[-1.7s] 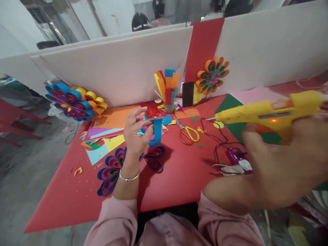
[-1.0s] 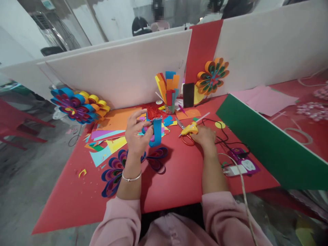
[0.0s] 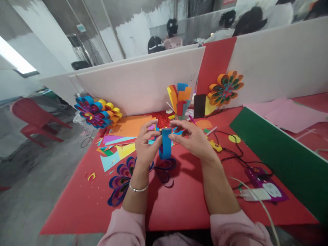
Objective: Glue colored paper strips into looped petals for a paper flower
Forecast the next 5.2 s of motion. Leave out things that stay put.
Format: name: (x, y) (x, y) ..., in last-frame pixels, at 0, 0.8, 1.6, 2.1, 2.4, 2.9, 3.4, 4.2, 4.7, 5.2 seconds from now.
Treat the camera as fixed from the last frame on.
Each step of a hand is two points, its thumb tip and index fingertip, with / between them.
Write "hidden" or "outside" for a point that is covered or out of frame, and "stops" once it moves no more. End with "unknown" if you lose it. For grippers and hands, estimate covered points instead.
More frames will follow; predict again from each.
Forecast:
right hand: (168, 136)/(169, 123) (203, 125)/(198, 121) (171, 135)/(168, 136) stops

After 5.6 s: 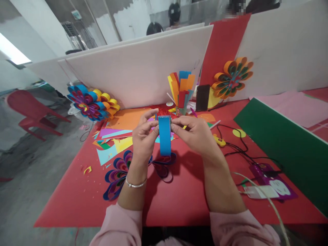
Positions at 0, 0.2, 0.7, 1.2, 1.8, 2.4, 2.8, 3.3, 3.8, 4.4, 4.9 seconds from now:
left hand: (162, 125)/(165, 125) (164, 125)/(166, 125) (164, 126)/(166, 126) (164, 126)/(166, 123) (164, 126)/(165, 124) (164, 125)/(165, 124) (162, 125)/(163, 124) (161, 124)/(161, 125) (160, 127)/(162, 127) (161, 125)/(161, 126) (158, 122)/(157, 126)
right hand: (170, 125)/(166, 128) (172, 126)/(169, 129) (172, 125)/(169, 130) (171, 125)/(169, 130) (172, 125)/(169, 129) (171, 124)/(168, 130) (171, 124)/(166, 129) (162, 124)/(163, 131) (158, 127)/(163, 130) (160, 127)/(164, 131) (174, 120)/(184, 133)

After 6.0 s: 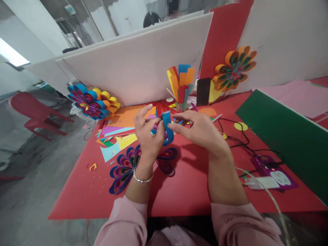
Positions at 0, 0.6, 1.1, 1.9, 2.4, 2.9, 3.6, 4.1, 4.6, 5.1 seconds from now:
right hand: (167, 124)/(170, 118) (163, 127)/(164, 122) (164, 125)/(167, 126) (165, 125)/(166, 126) (169, 118)/(167, 127) (170, 120)/(167, 121) stops

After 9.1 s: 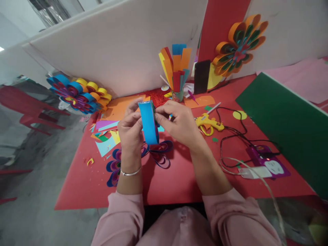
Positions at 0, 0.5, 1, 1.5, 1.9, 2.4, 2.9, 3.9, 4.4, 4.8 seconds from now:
blue-edged looped paper petal cluster: (149, 123) (148, 122) (148, 120) (142, 127) (155, 157) (149, 159) (150, 162) (153, 163) (158, 157) (155, 153)
left hand: (149, 115)/(148, 117) (145, 116)/(143, 119) (145, 112)/(144, 116) (140, 120)/(138, 122) (148, 145)/(152, 141) (138, 147)/(144, 142) (141, 147)/(151, 139) (145, 148)/(153, 145) (155, 151)/(153, 150) (151, 146)/(150, 145)
right hand: (154, 114)/(153, 119) (171, 115)/(166, 121) unknown

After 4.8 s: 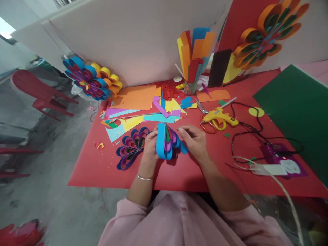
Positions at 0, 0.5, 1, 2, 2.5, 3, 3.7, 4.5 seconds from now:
blue-edged looped paper petal cluster: (167, 141) (171, 142) (163, 141) (159, 141) (157, 138) (157, 135) (149, 136) (147, 144)
blue paper strip: (183, 147) (183, 147) (183, 147) (177, 143) (176, 143) (174, 138) (170, 137) (175, 133)
left hand: (164, 134)/(161, 134) (168, 134)/(169, 137) (158, 134)/(161, 136) (156, 136)/(158, 139) (153, 137)/(157, 138) (154, 135)/(158, 136) (147, 135)/(150, 136) (144, 140)/(146, 141)
right hand: (179, 129)/(177, 133) (182, 129)/(177, 133) (182, 127)/(177, 129) (176, 132)/(174, 132) (173, 135)/(175, 131) (169, 143)/(171, 131) (177, 139)/(168, 134) (172, 141)/(172, 128)

